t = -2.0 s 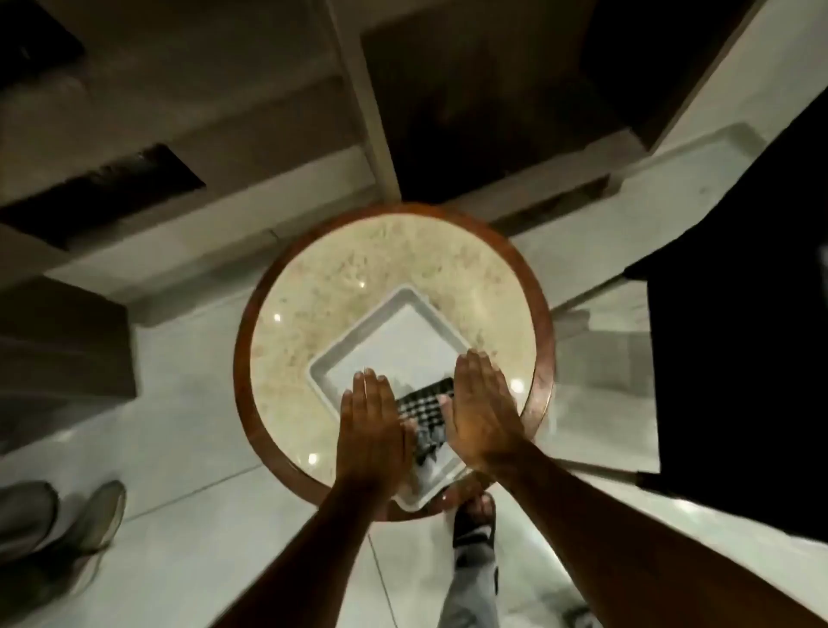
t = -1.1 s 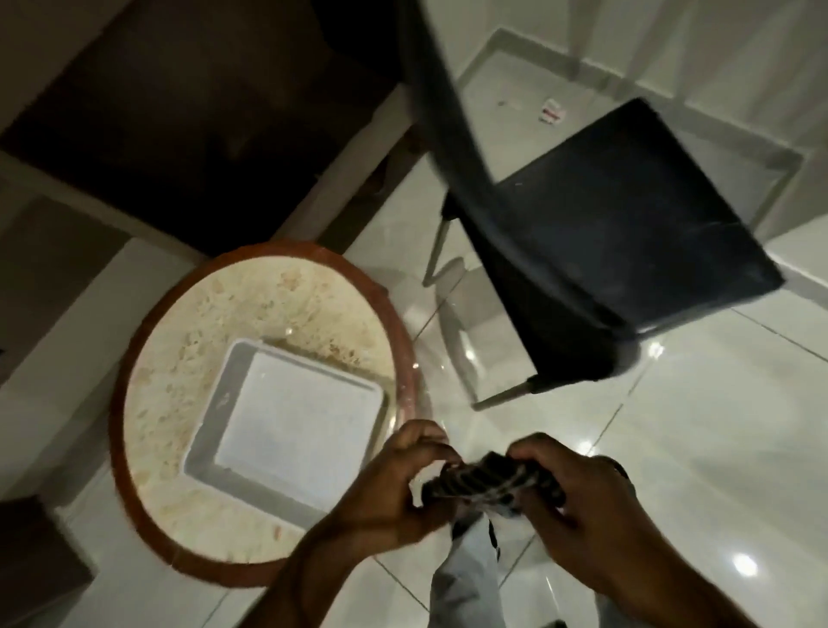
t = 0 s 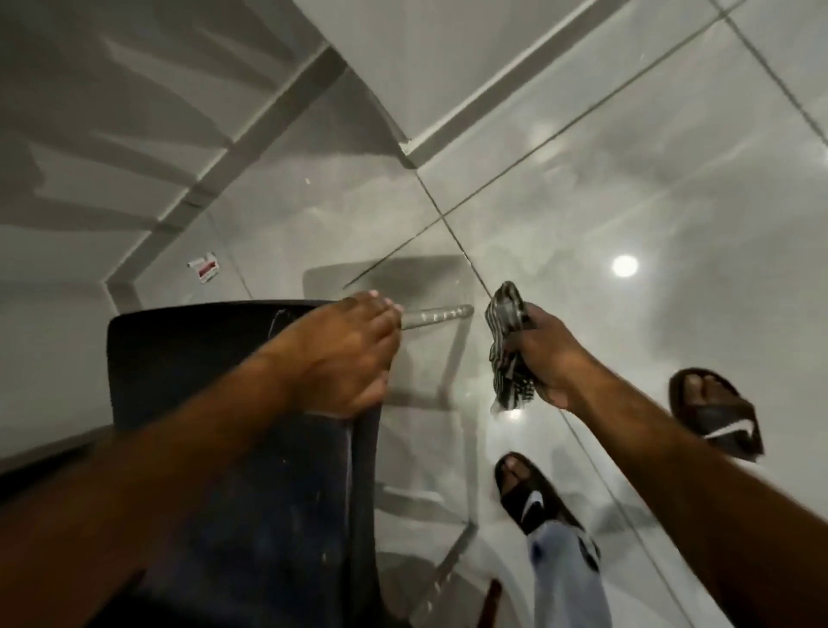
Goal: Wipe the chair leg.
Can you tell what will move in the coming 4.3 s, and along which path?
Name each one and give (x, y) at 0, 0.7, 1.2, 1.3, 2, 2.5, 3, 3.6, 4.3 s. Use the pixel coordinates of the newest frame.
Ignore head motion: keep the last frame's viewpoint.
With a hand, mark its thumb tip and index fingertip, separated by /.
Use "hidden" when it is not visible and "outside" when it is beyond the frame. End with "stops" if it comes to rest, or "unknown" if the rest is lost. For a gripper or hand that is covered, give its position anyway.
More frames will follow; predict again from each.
black and white checkered cloth: (508, 347) (431, 302) (445, 325) (439, 329) (438, 300) (423, 301) (450, 301) (434, 337) (447, 617)
left hand: (395, 370)/(396, 331) (380, 355)/(378, 344) (371, 355)/(388, 341) (372, 355)/(388, 343) (372, 355)/(389, 342) (372, 354)/(390, 340) (370, 359)/(379, 340) (372, 351)/(395, 328) outside/(371, 596)
right hand: (513, 352)/(493, 316) (434, 339)/(439, 293) (449, 325)/(447, 300) (446, 327)/(447, 301) (428, 325)/(434, 296) (409, 340)/(404, 311) (432, 323)/(439, 297) (424, 332)/(423, 333) outside/(445, 599)

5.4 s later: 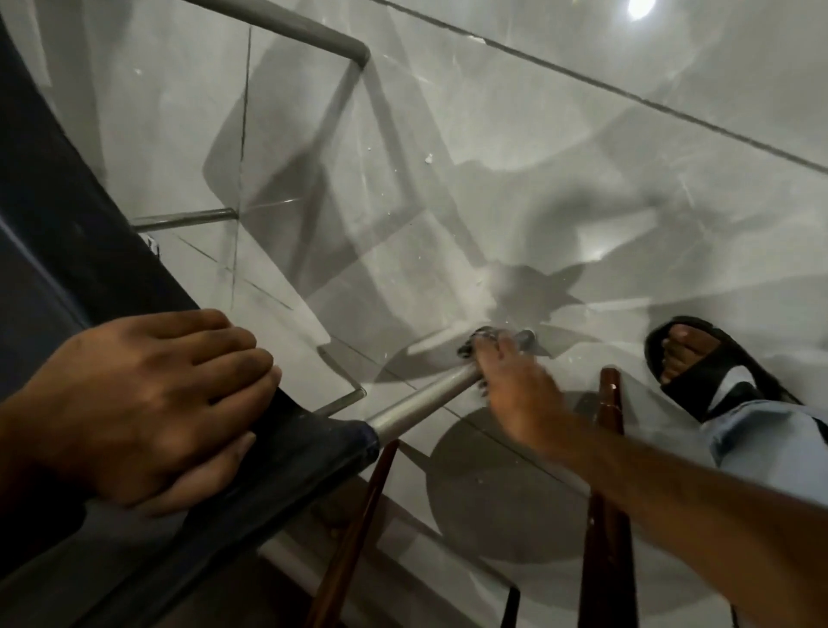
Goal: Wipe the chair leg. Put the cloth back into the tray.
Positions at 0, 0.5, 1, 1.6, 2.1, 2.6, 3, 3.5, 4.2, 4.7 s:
black and white checkered cloth: (479, 344) (442, 402) (439, 391) (515, 368) (476, 389) (441, 437) (659, 493) hidden hidden hidden
left hand: (252, 418)/(268, 366) (255, 418)/(278, 364) (229, 441)/(264, 389) (242, 433)/(269, 381) unknown
right hand: (488, 376)/(479, 338) (430, 407)/(440, 360) (421, 429)/(422, 397) (512, 358)/(509, 341) (481, 373)/(468, 342) (445, 418)/(430, 378) (718, 555)/(614, 254) unknown

